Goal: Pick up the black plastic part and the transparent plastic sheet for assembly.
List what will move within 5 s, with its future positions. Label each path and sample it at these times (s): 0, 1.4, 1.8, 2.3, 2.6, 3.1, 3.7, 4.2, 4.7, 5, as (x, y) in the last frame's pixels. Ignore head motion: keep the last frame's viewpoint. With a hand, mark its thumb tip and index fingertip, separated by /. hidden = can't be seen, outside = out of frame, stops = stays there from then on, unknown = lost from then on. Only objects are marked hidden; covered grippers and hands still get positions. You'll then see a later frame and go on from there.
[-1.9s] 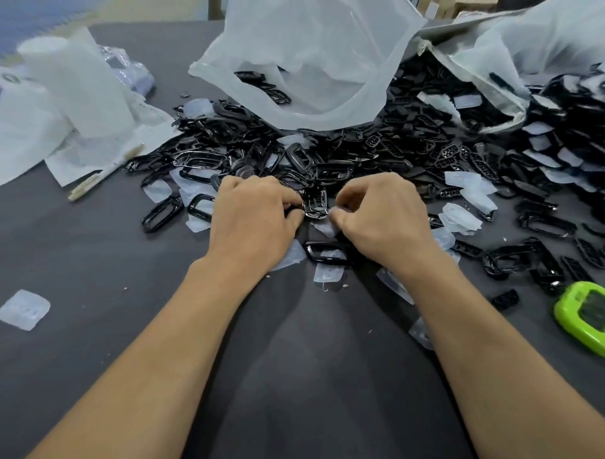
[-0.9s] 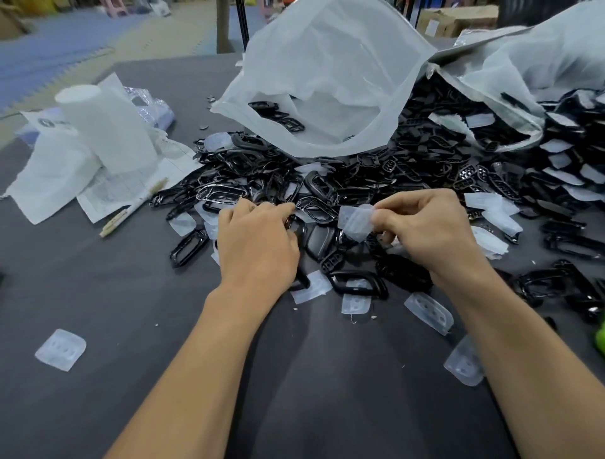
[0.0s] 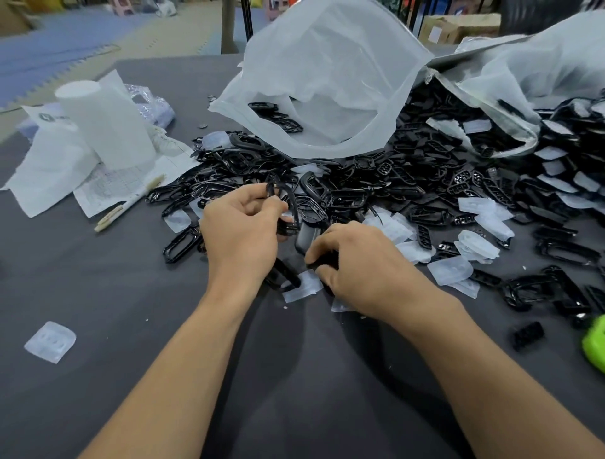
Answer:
black plastic oval frame: (283, 206) (312, 225) (320, 222) (318, 211) (325, 213) (338, 207) (328, 211) (326, 214) (322, 223) (315, 225)
black plastic button insert: (326, 258) (347, 213) (339, 207) (332, 212) (334, 211) (346, 213) (330, 212) (326, 214) (323, 223) (316, 225)
left hand: (279, 198)/(287, 184) (309, 212)/(304, 201) (321, 210)/(324, 210) (311, 202)/(323, 197) (318, 203)/(334, 202) (337, 224)/(344, 213) (327, 218)/(331, 205) (327, 220)/(329, 199) (323, 227)/(330, 221) (310, 230)/(323, 206)
right hand: (318, 263)/(304, 261) (347, 225)/(357, 221) (344, 210)/(334, 206) (343, 203)/(344, 210) (347, 198)/(346, 212) (355, 194)/(366, 211) (340, 198)/(348, 221) (332, 213)/(341, 230) (332, 225)/(334, 232) (410, 198)/(396, 210)

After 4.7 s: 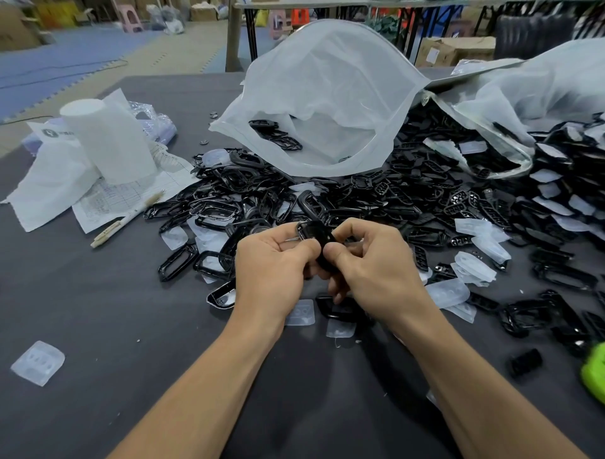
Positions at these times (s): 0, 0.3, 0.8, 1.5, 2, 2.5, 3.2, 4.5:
black plastic oval frame: (318, 244) (310, 245) (320, 252) (329, 261) (319, 257) (312, 252) (330, 249) (333, 251)
black plastic button insert: (319, 244) (311, 245) (321, 252) (330, 261) (320, 257) (313, 252) (331, 249) hidden
transparent plastic sheet: hidden (369, 256) (360, 261) (341, 248) (341, 248) hidden hidden hidden
transparent plastic sheet: hidden (378, 250) (371, 252) (373, 237) (359, 229) (356, 228) (337, 260) (332, 249)
left hand: (318, 248)/(326, 242) (306, 249)/(318, 227) (316, 255)/(329, 238) (329, 261)/(342, 241) (319, 254)/(329, 235) (313, 246)/(322, 229) (332, 249)/(339, 234) (329, 249)/(341, 238)
right hand: (327, 245)/(329, 253) (406, 220)/(391, 231) (367, 257)/(367, 254) (374, 232)/(376, 232) (365, 223)/(369, 221) (360, 236)/(367, 211) (339, 253)/(343, 247) (334, 245)/(336, 244)

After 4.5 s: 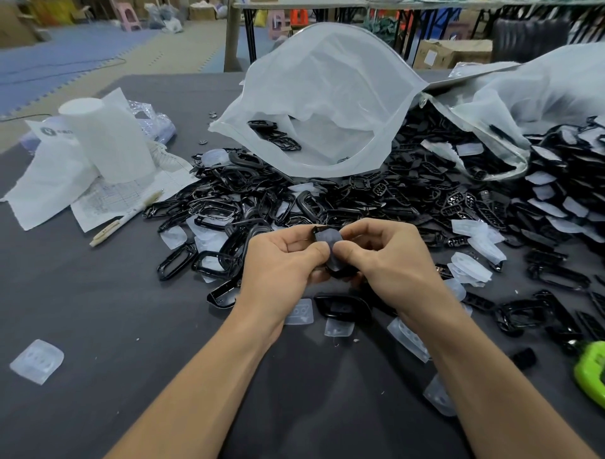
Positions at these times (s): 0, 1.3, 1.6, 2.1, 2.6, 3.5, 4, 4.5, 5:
left hand: (328, 248)/(340, 238) (313, 244)/(323, 237) (323, 247)/(333, 235) (315, 244)/(322, 237) (316, 257)/(327, 246) (323, 242)/(331, 248) (318, 240)/(326, 246) (317, 256)/(331, 256) (317, 261)/(335, 250)
right hand: (332, 245)/(334, 243) (328, 251)/(327, 238) (337, 250)/(330, 241) (340, 239)/(333, 239) (340, 243)/(336, 236) (337, 243)/(328, 244) (336, 252)/(325, 240) (343, 249)/(332, 239) (338, 271)/(327, 235)

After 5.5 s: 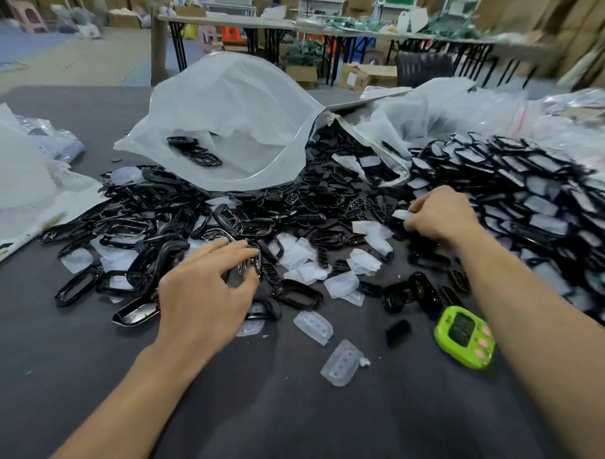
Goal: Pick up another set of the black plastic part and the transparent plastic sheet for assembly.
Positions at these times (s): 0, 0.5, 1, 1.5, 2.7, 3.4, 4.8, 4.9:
black plastic oval frame: hidden hidden hidden (220, 248) (219, 242) (201, 246) (221, 251) (223, 252)
black plastic button insert: hidden hidden hidden hidden (255, 272) (234, 232) (227, 244) (224, 247)
left hand: (250, 268)/(257, 248) (202, 263)/(193, 229) (176, 258)/(189, 215) (213, 248)/(210, 220) (210, 244)/(212, 217) (209, 256)/(200, 232) (236, 261)/(223, 224) (236, 259)/(224, 223)
right hand: (403, 226)/(406, 217) (304, 229)/(287, 221) (258, 251)/(254, 228) (230, 245)/(233, 251) (255, 274)/(252, 269) (240, 235)/(238, 226) (234, 244)/(222, 239) (234, 247)/(216, 239)

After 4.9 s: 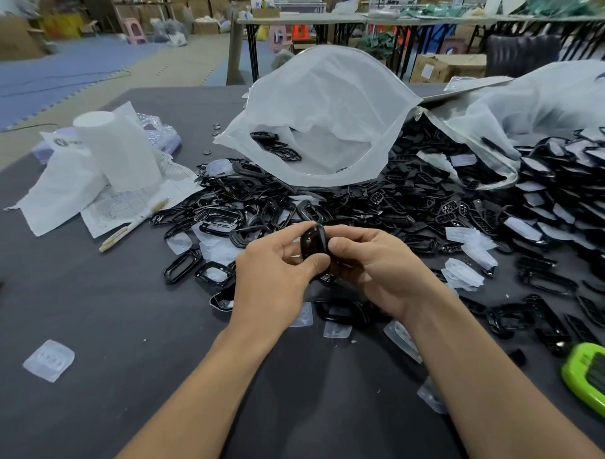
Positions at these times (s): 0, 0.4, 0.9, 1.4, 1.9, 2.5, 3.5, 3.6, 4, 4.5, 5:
black plastic button insert: (317, 243) (320, 242) (323, 247) (320, 239) (319, 257) (307, 252) (312, 255) (303, 249) (307, 250) (309, 249) hidden
transparent plastic sheet: hidden hidden hidden hidden hidden (402, 277) (333, 240) (333, 239) (337, 234) (332, 241) (320, 251)
transparent plastic sheet: hidden hidden hidden hidden hidden (389, 282) (322, 304) stops
left hand: (327, 257)/(319, 219) (327, 261)/(317, 221) (325, 253)/(319, 233) (321, 246)/(316, 236) (334, 253)/(328, 222) (300, 253)/(304, 238) (311, 256)/(321, 245) (306, 249)/(312, 235) (310, 251)/(314, 240) (314, 248)/(314, 236) (321, 244)/(324, 229)
right hand: (326, 245)/(309, 235) (324, 247)/(322, 223) (327, 239)/(325, 229) (334, 227)/(326, 235) (329, 246)/(326, 242) (412, 281)/(412, 274) (336, 238)/(330, 245) (337, 238)/(333, 244) (338, 236)/(334, 239) (329, 251)/(325, 227) (315, 246)/(318, 249)

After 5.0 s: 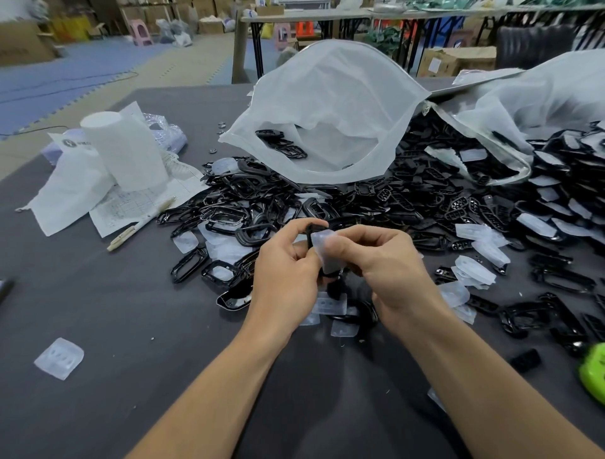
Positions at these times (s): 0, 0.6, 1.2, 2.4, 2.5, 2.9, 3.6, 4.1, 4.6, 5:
black plastic oval frame: (322, 248) (331, 245) (332, 248) (315, 245) (316, 244) (327, 249) (334, 249) (328, 250) (432, 243) (526, 237)
transparent plastic sheet: (326, 250) (330, 240) (330, 241) (313, 243) (314, 243) (326, 249) (331, 249) (326, 250) (431, 241) (525, 236)
left hand: (327, 243)/(330, 227) (332, 266)/(348, 231) (328, 262)/(348, 236) (329, 263)/(328, 238) (329, 266)/(332, 242) (312, 249)/(327, 237) (316, 254)/(331, 249) (309, 257)/(316, 246) (333, 254)/(341, 255) (331, 257)/(339, 268)
right hand: (321, 244)/(324, 248) (324, 233)/(335, 237) (325, 236)/(343, 234) (324, 244)/(330, 250) (328, 245)/(329, 250) (335, 240)/(333, 241) (335, 248)/(330, 243) (330, 258)/(324, 232) (436, 252)/(420, 233) (539, 241)/(521, 223)

